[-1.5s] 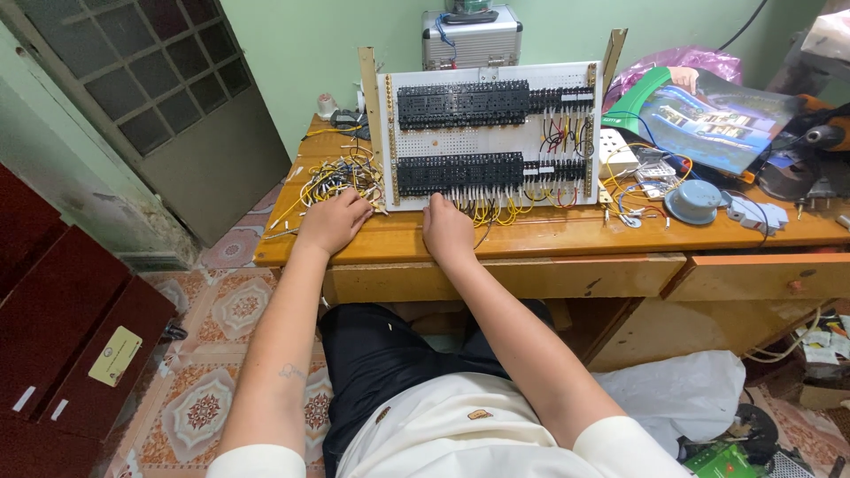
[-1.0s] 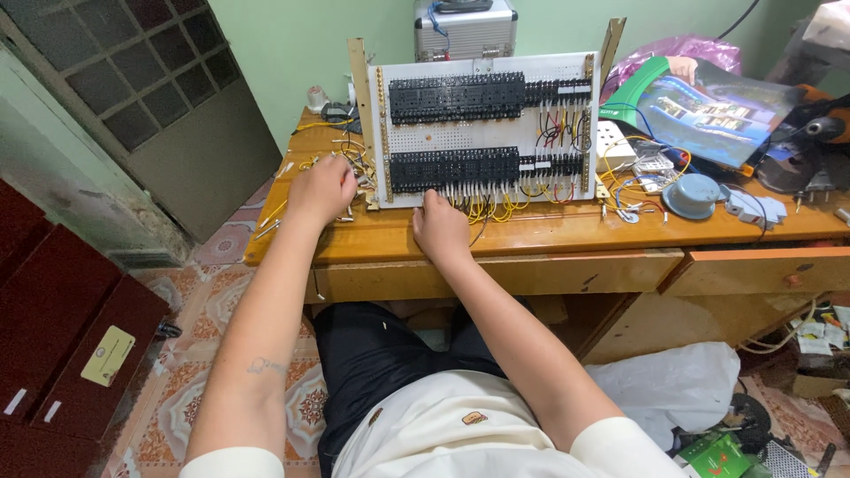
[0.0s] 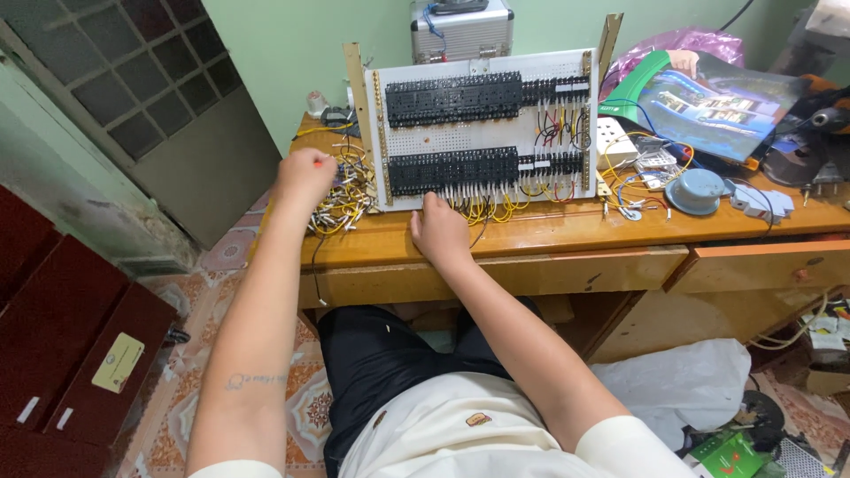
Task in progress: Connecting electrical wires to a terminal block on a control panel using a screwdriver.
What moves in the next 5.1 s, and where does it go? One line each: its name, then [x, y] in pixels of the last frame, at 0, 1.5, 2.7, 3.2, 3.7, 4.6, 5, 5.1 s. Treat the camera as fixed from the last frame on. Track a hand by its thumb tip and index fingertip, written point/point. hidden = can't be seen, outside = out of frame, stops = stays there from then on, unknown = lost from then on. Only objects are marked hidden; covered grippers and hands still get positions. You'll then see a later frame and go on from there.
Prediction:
orange and blue screwdriver: [317, 162] [392, 256] [425, 171] stops
short yellow wire with white ferrules: hidden [419, 203] [433, 213] [431, 214] [431, 213] hidden hidden hidden
left hand: [331, 165]/[333, 170] [415, 205]/[424, 206] [448, 171]/[448, 140] [445, 174]/[441, 150] [445, 175]/[443, 153] [448, 191]/[445, 170] [444, 178]/[432, 140] [429, 183]/[428, 128]
right hand: [415, 218]/[425, 214] [425, 199]/[422, 210] [442, 203]/[441, 205] [440, 203]/[439, 206] [437, 201]/[441, 205] [442, 191]/[437, 208] [434, 195]/[439, 208] [431, 191]/[440, 211]

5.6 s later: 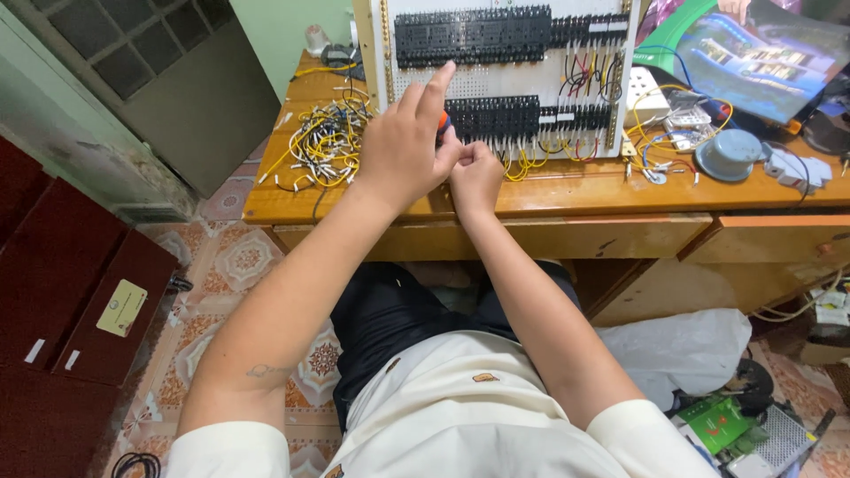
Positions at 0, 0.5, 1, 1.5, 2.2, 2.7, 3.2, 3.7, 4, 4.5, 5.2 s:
left hand: [451, 132]/[449, 66] [471, 114]/[462, 65] [469, 105]/[445, 76] [462, 108]/[454, 83] [480, 134]/[475, 79] [463, 125]/[484, 85] [457, 126]/[470, 68] [458, 116]/[455, 58] [453, 133]/[482, 63] [458, 127]/[471, 81] [458, 134]/[474, 95]

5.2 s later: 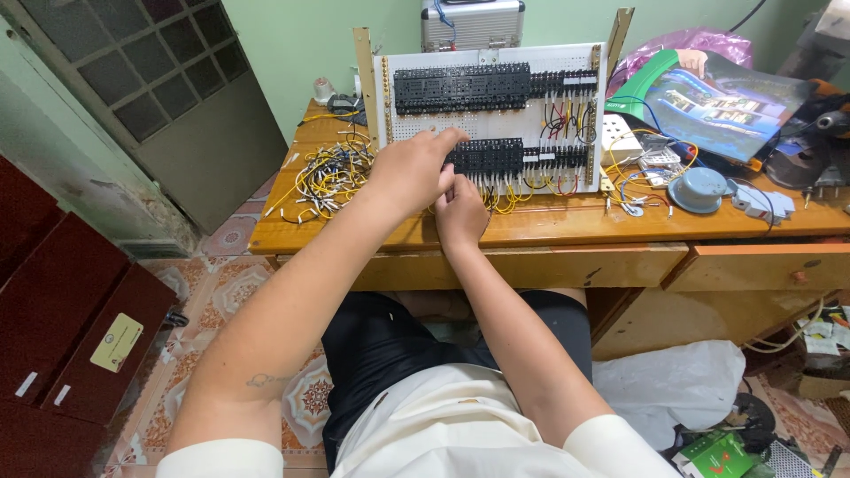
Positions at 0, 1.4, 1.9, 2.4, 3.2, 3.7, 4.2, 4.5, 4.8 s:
orange and blue screwdriver: hidden hidden [464, 191] [346, 176] [364, 185] [371, 184] [376, 187] [380, 188] [397, 186]
left hand: [449, 170]/[462, 137] [437, 195]/[467, 195] [466, 194]/[483, 189] [312, 172]/[324, 181] [337, 181]/[342, 175] [343, 184]/[345, 178] [352, 186]/[350, 177] [361, 191]/[357, 181] [389, 192]/[378, 175]
right hand: [445, 188]/[448, 196] [442, 191]/[445, 199] [438, 195]/[445, 195] [440, 192]/[446, 192] [436, 200]/[435, 200] [423, 204]/[431, 203] [436, 196]/[442, 198] stops

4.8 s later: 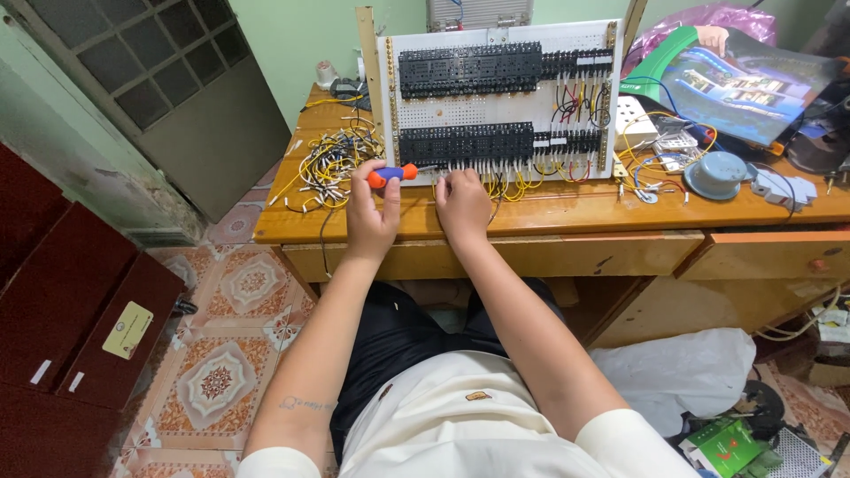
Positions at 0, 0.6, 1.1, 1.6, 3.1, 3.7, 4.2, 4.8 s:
orange and blue screwdriver: [401, 174] [431, 184] [445, 193] hidden hidden hidden hidden hidden
left hand: [392, 180]/[381, 162] [437, 195]/[431, 175] [447, 192]/[453, 171] [452, 180]/[459, 162] [447, 169]/[435, 150] [445, 152]/[424, 132] [440, 165]/[443, 149] [435, 176]/[440, 165]

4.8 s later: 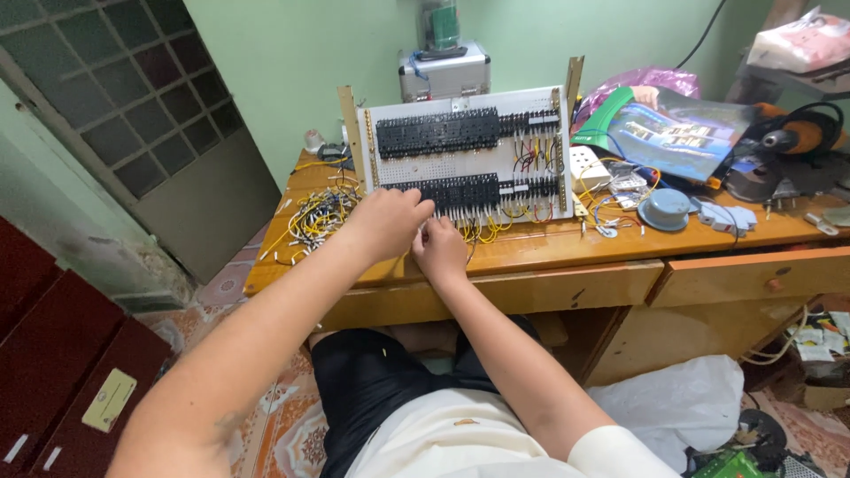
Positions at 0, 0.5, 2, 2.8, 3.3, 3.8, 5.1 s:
left hand: [415, 225]/[419, 215] [429, 205]/[415, 199] [427, 213]/[427, 185] [429, 220]/[427, 211] [437, 216]/[435, 191] [437, 224]/[447, 187] [340, 211]/[333, 206]
right hand: [421, 238]/[426, 239] [421, 237]/[427, 236] [415, 240]/[420, 234] [413, 234]/[423, 228] [413, 242]/[435, 219] [413, 241]/[435, 219] [422, 231]/[426, 235]

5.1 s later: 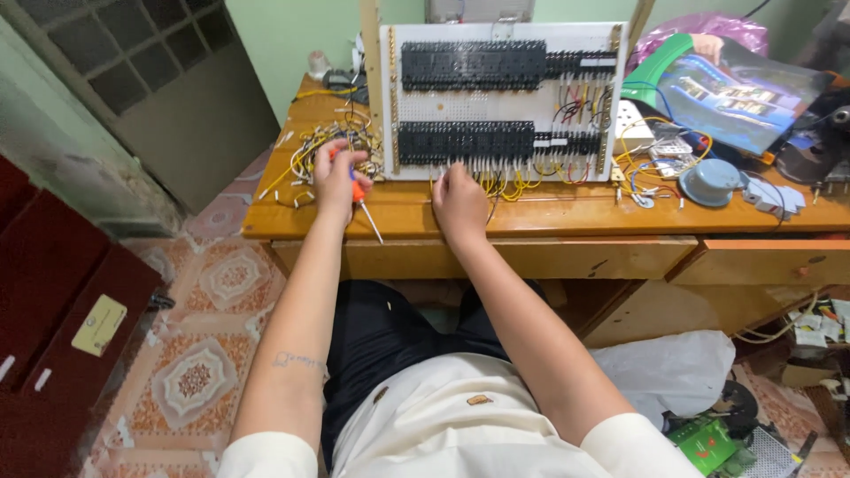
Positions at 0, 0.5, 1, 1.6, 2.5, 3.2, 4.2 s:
orange and blue screwdriver: [357, 193] [360, 195] [360, 194] [363, 200] [374, 209] hidden hidden
left hand: [352, 150]/[344, 143] [362, 157]/[360, 146] [360, 159]/[360, 146] [359, 156]/[359, 143] [375, 164]/[388, 157] [435, 163]/[435, 154] [459, 180]/[450, 150]
right hand: [442, 182]/[445, 186] [440, 182]/[445, 186] [437, 180]/[443, 184] [444, 184]/[446, 183] [443, 186]/[451, 116] stops

